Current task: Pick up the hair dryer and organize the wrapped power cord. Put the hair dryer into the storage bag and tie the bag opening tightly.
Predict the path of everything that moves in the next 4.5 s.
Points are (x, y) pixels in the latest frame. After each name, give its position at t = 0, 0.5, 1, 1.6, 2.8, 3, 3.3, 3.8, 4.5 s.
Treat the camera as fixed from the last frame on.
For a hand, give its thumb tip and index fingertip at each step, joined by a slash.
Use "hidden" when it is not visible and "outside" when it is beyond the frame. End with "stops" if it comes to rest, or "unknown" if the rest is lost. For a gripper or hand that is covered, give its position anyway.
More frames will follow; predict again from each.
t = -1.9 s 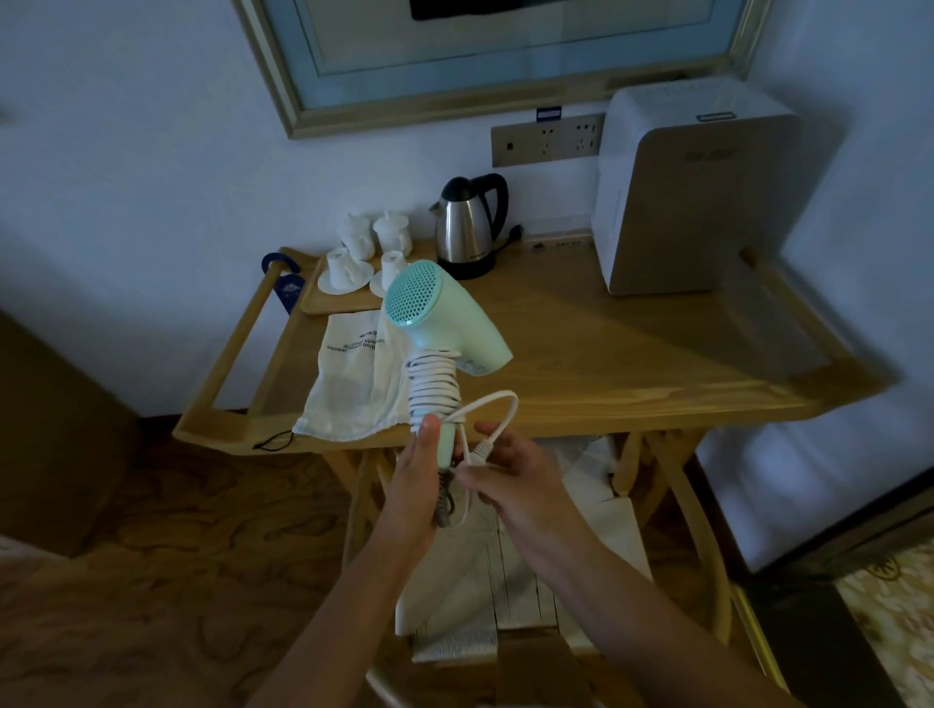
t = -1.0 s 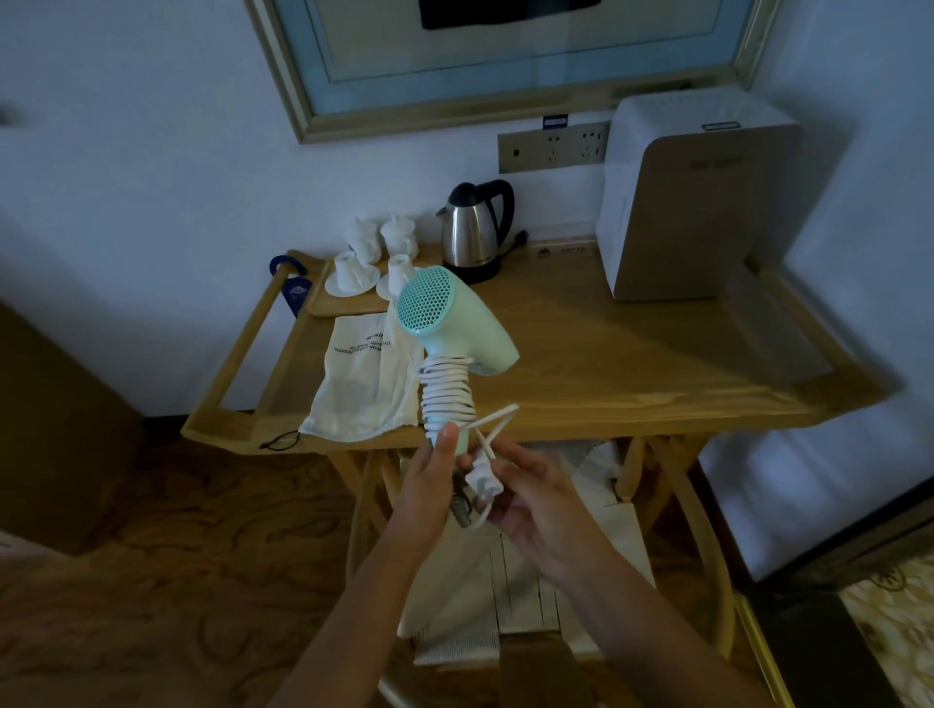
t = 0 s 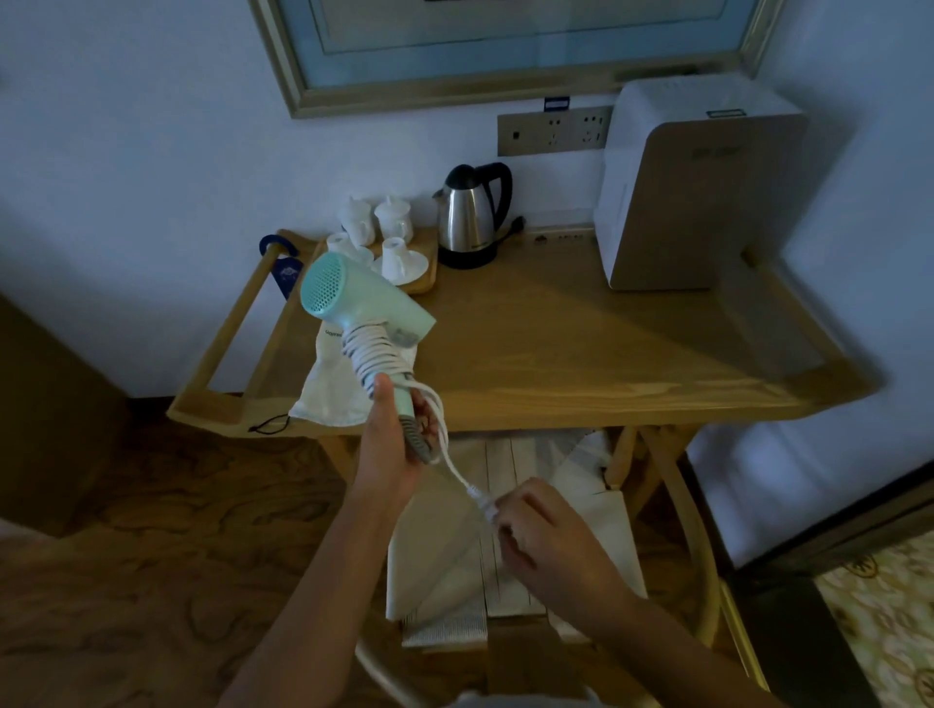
mint green hair dryer with white cord: (369, 331) (401, 325) (479, 352) (513, 368) (560, 379) (584, 390) (598, 397) (529, 448) (515, 386)
white drawstring storage bag: (340, 380) (340, 380) (340, 380) (340, 380) (468, 320) (519, 311) (542, 308) (519, 326) (500, 315)
left hand: (385, 369)/(421, 388) (409, 374)/(445, 382) (476, 420)/(496, 440) (531, 461)/(531, 464) (488, 399)/(477, 371) (547, 391)/(529, 364) (546, 389)/(530, 352) (466, 384)/(467, 383) (457, 369)/(463, 375)
right hand: (491, 530)/(487, 521) (462, 398)/(472, 385) (468, 414)/(466, 385) (495, 432)/(503, 390) (542, 420)/(551, 395) (566, 431)/(583, 398) (588, 441)/(596, 406) (549, 498)/(533, 444) (525, 426)/(516, 394)

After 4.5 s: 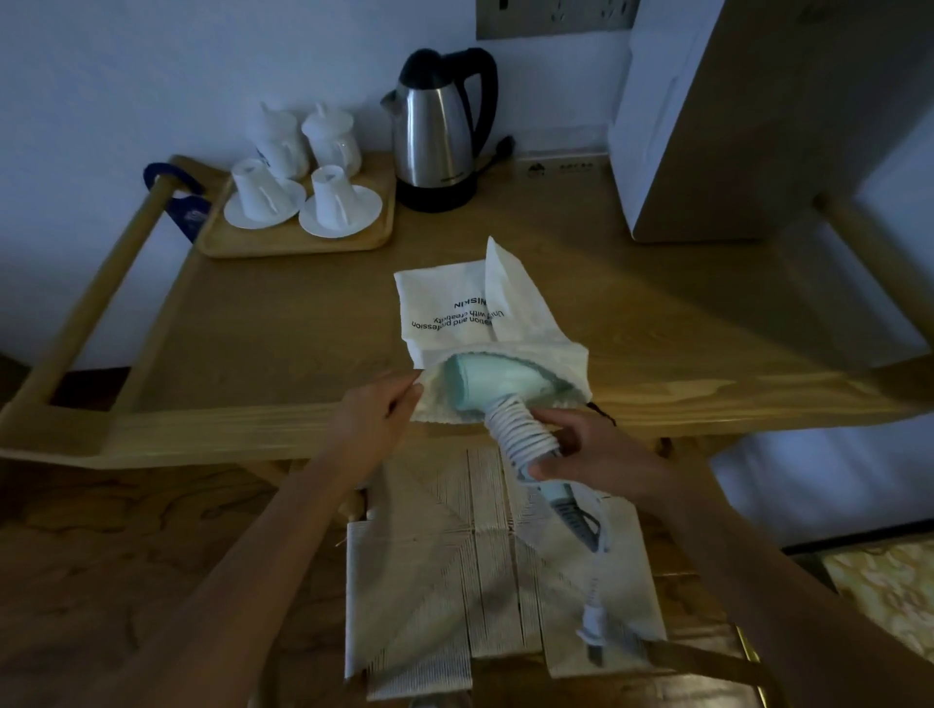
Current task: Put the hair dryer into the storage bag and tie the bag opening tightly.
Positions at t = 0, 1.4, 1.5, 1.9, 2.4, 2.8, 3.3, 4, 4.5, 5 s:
white drawstring storage bag: (487, 330) (501, 326) (506, 333) (527, 328) (522, 326) (512, 324) (507, 331) (515, 343) (516, 345) (525, 346)
left hand: (417, 381)/(427, 386) (499, 454)/(460, 416) (510, 434)/(466, 403) (503, 371)/(481, 374) (458, 398)/(465, 384) (432, 423)/(442, 412) (417, 441)/(424, 426) (359, 472)/(362, 466) (469, 438)/(487, 448) (472, 434)/(476, 458)
right hand: (525, 476)/(509, 419) (559, 432)/(556, 415) (560, 452)/(559, 442) (621, 445)/(617, 434) (491, 459)/(502, 425) (531, 396)/(540, 390) (578, 431)/(598, 410) (672, 484)/(671, 490) (545, 445)/(532, 462) (576, 436)/(579, 464)

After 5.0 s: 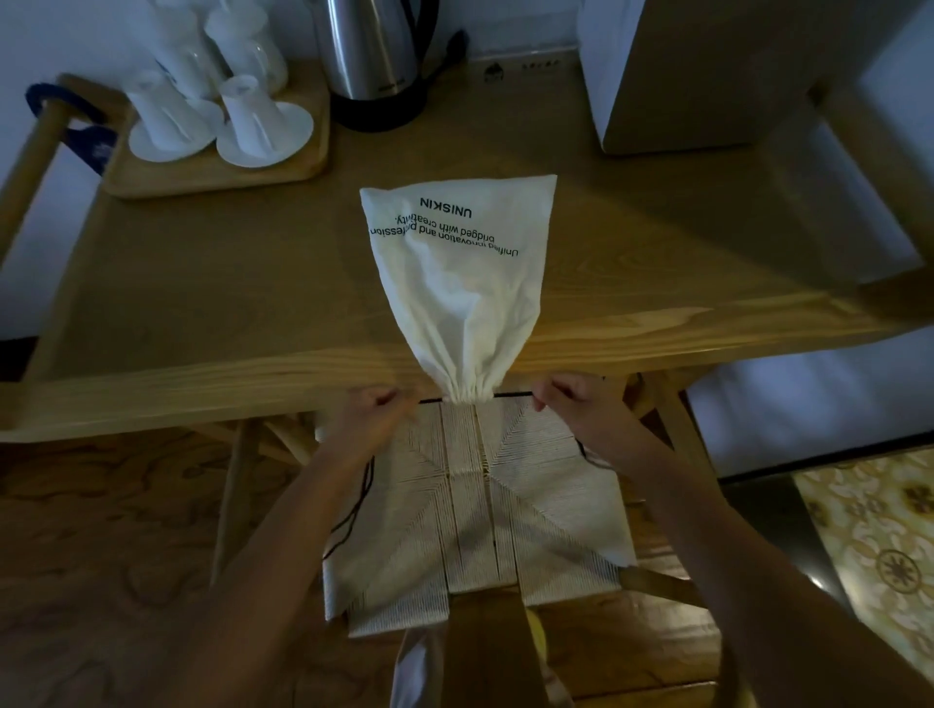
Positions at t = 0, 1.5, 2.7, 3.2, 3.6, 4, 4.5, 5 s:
white drawstring storage bag: (463, 280) (461, 262) (495, 284) (623, 266) (735, 229) (741, 227) (743, 218) (743, 203)
left hand: (419, 383)/(424, 408) (409, 158)/(433, 118) (410, 299)/(395, 261) (494, 301)/(461, 259) stops
right hand: (531, 379)/(533, 409) (492, 136)/(460, 134) (474, 304)/(499, 247) (601, 292)/(639, 243) (701, 252)/(749, 214) (701, 239)/(749, 180) (698, 260)/(716, 207) (695, 248)/(721, 196)

